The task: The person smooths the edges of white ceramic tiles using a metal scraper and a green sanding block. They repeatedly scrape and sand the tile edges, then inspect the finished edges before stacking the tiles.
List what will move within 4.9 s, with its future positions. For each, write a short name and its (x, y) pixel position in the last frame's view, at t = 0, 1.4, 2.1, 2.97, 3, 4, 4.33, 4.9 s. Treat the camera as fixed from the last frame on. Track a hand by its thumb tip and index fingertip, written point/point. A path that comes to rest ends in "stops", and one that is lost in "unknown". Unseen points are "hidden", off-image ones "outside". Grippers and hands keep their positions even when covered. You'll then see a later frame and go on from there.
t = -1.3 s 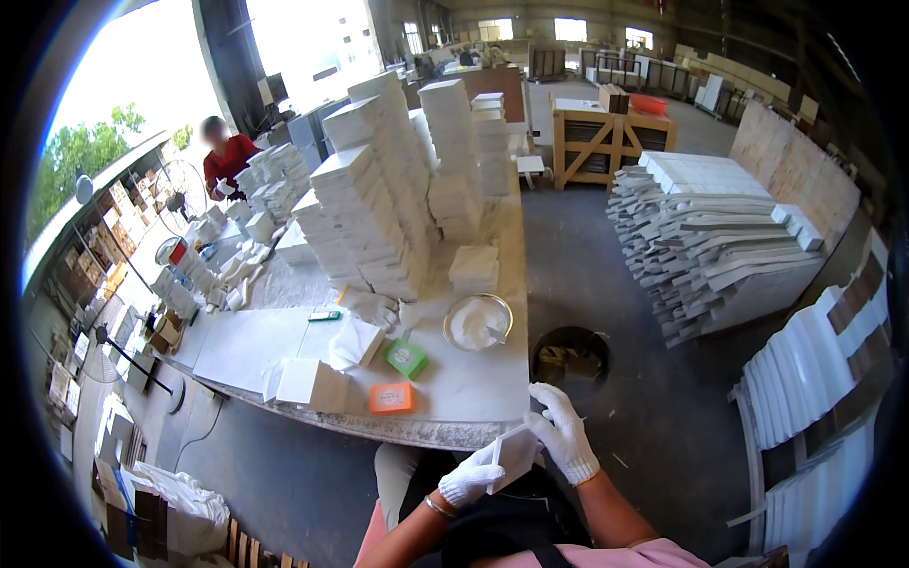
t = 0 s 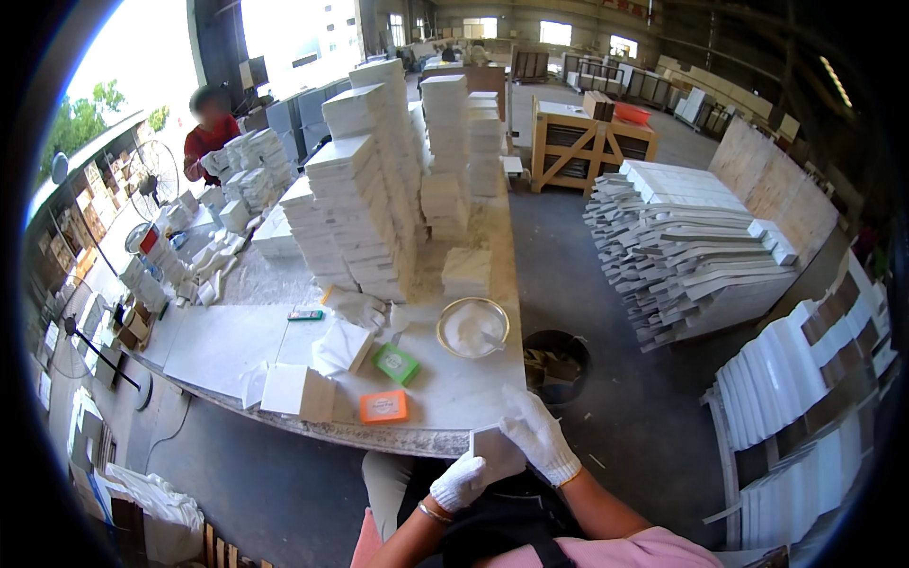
white square marble tile: (497, 453) (495, 445) (488, 443) (483, 431) (483, 433) (493, 440) (496, 446) (497, 450)
left hand: (490, 468)/(499, 445) (468, 454)/(484, 448) (452, 438)/(487, 426) (420, 421)/(500, 404) (420, 421)/(500, 405) (442, 424)/(504, 412) (453, 431)/(505, 419) (433, 423)/(516, 409)
right hand: (504, 424)/(512, 389) (503, 424)/(513, 387) (501, 423)/(521, 382) (543, 407)/(556, 373) (542, 409)/(555, 375) (491, 405)/(502, 361) (485, 410)/(492, 368) (527, 406)/(527, 378)

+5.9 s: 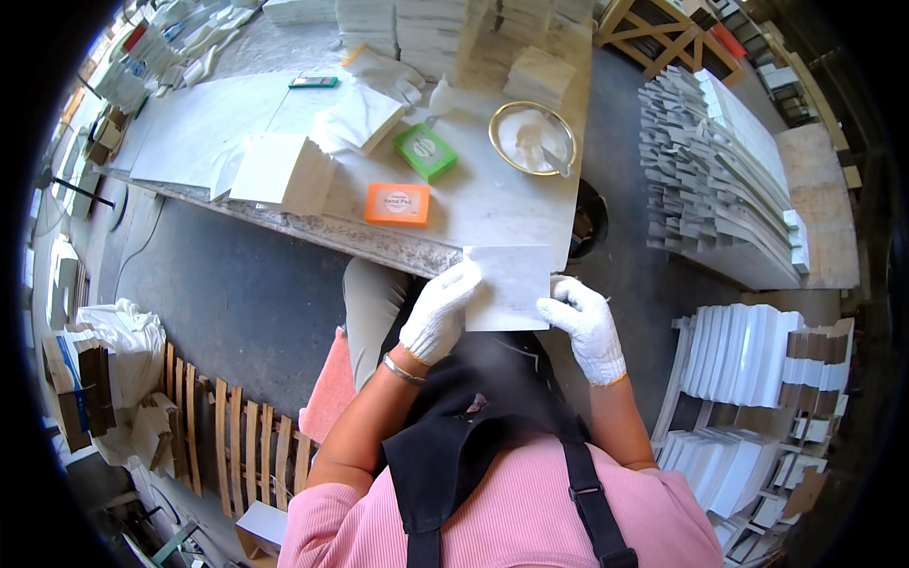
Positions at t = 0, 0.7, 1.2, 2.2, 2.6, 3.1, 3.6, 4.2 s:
left hand: (473, 280)/(483, 276) (478, 282)/(487, 280) (478, 287)/(489, 285) (482, 282)/(496, 277) (477, 277)/(496, 271) (445, 251)/(502, 257) unknown
right hand: (544, 304)/(550, 312) (547, 299)/(550, 305) (588, 250)/(565, 259) (555, 298)/(544, 296) (549, 318)/(539, 309) (550, 308)/(540, 299) (541, 308)/(539, 312) (545, 290)/(540, 287)

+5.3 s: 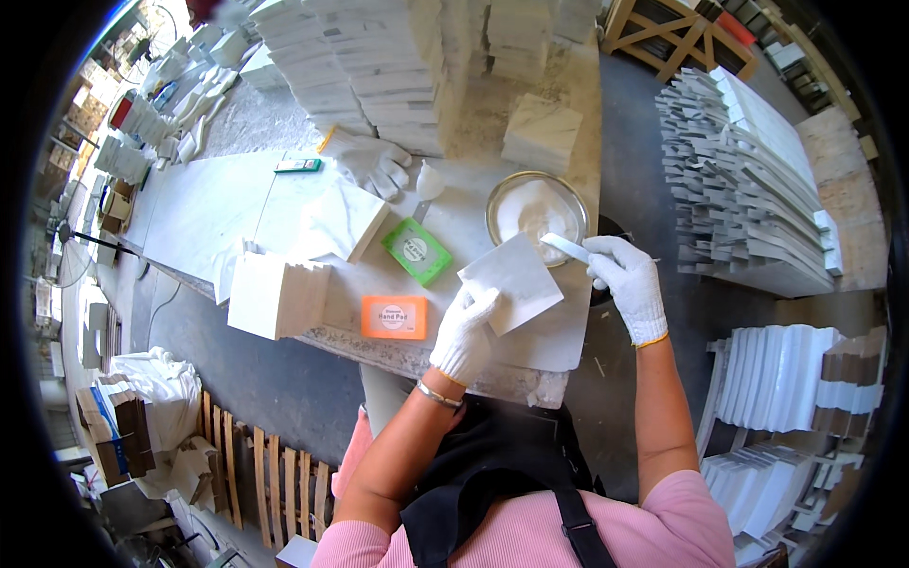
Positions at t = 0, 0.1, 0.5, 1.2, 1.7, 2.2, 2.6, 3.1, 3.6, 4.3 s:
flat metal scraper blade: (565, 247) (562, 248) (558, 252) (560, 253) (558, 254) (553, 256) (558, 265) (568, 246) (546, 237) hidden
right hand: (595, 258)/(586, 245) (592, 259)/(583, 247) (586, 260)/(575, 251) (592, 265)/(582, 255) (588, 271)/(581, 254) (587, 270)/(579, 258) (590, 278)/(582, 267) (597, 258)/(590, 245) (548, 232)/(549, 206) (442, 191)/(445, 173)

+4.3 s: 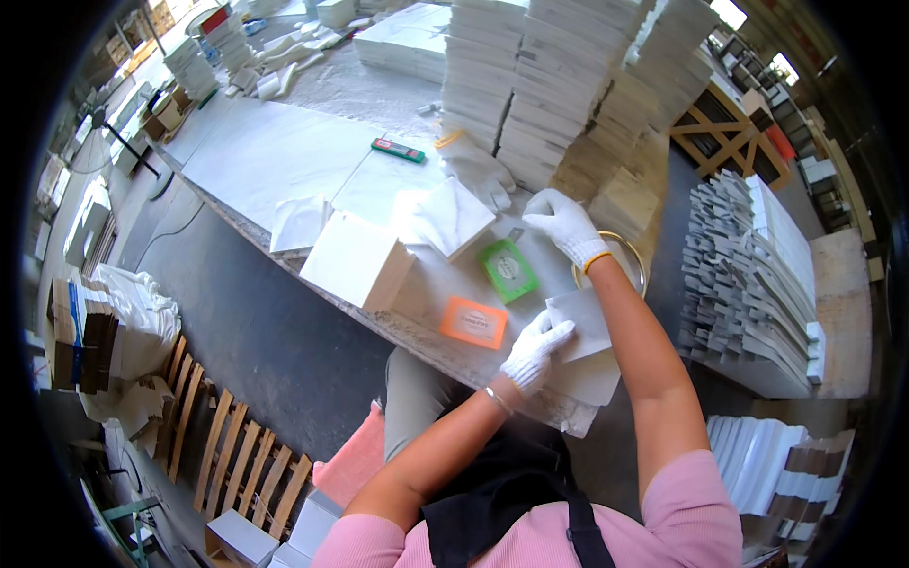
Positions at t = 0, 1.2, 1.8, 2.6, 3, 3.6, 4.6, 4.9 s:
small translucent glue bottle: (534, 210) (631, 319) (631, 320) (631, 320) (633, 320) (642, 286) (535, 214) (535, 212)
right hand: (528, 224)/(531, 208) (619, 331)/(623, 315) (617, 331)/(621, 320) (616, 331)/(621, 316) (618, 331)/(622, 319) (626, 298)/(634, 278) (539, 223)/(534, 208) (617, 255)/(620, 242)

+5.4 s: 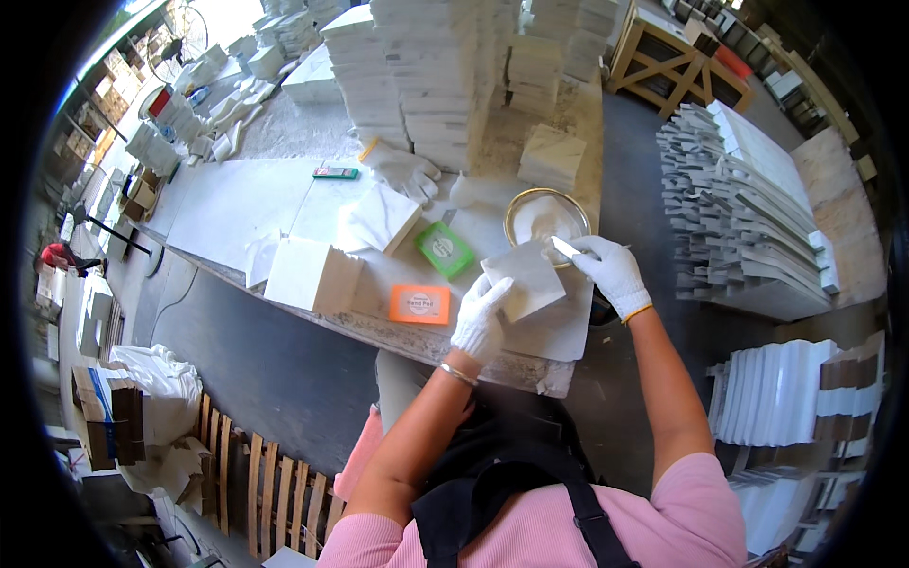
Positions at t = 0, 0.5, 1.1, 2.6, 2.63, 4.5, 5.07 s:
white square marble tile: (524, 280) (508, 250) (533, 242) (533, 330) (536, 330) (541, 332) (546, 333)
flat metal scraper blade: (565, 248) (565, 235) (598, 262) (560, 338) (560, 340) (591, 340) (583, 319)
left hand: (506, 279)/(512, 265) (502, 248)/(501, 235) (527, 254)/(519, 233) (541, 335)/(545, 291) (542, 340)/(546, 292) (535, 366)/(561, 305) (533, 367)/(556, 305)
right hand: (573, 256)/(573, 248) (580, 238)/(573, 233) (613, 273)/(615, 257) (567, 354)/(565, 357) (566, 356)/(565, 359) (609, 366)/(603, 363) (597, 332)/(593, 320)

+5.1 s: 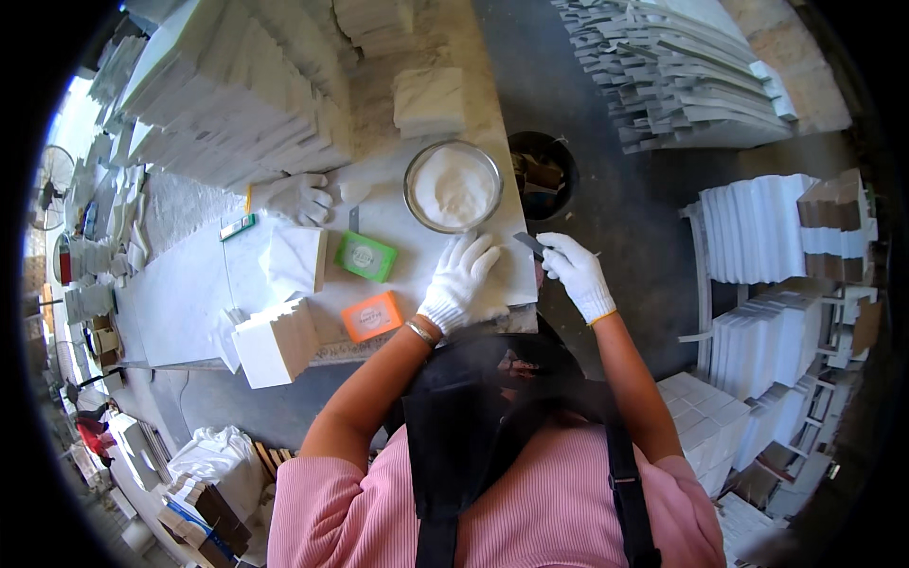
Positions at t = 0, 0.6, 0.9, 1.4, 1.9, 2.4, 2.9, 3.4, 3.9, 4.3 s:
white square marble tile: (497, 274) (500, 275) (503, 274) (501, 272) (502, 274) (502, 272) (502, 273) (502, 272) (529, 272) (511, 273)
flat metal scraper blade: (530, 243) (520, 243) (520, 261) (520, 238) (520, 251) (521, 243) (520, 244) (561, 283) (547, 259) (521, 242)
left hand: (499, 308)/(496, 246) (497, 307)/(496, 248) (498, 307)/(495, 248) (494, 304)/(492, 248) (495, 306)/(493, 249) (496, 304)/(495, 249) (496, 304)/(494, 249) (503, 307)/(499, 240) (518, 304)/(511, 227) (510, 302)/(493, 222)
right hand: (548, 253)/(540, 239) (538, 253)/(532, 241) (543, 271)/(536, 259) (539, 247)/(533, 235) (540, 259)/(534, 248) (540, 251)/(534, 240) (540, 252)/(533, 243) (573, 297)/(570, 275) (552, 274)/(545, 272) (537, 256)/(531, 250)

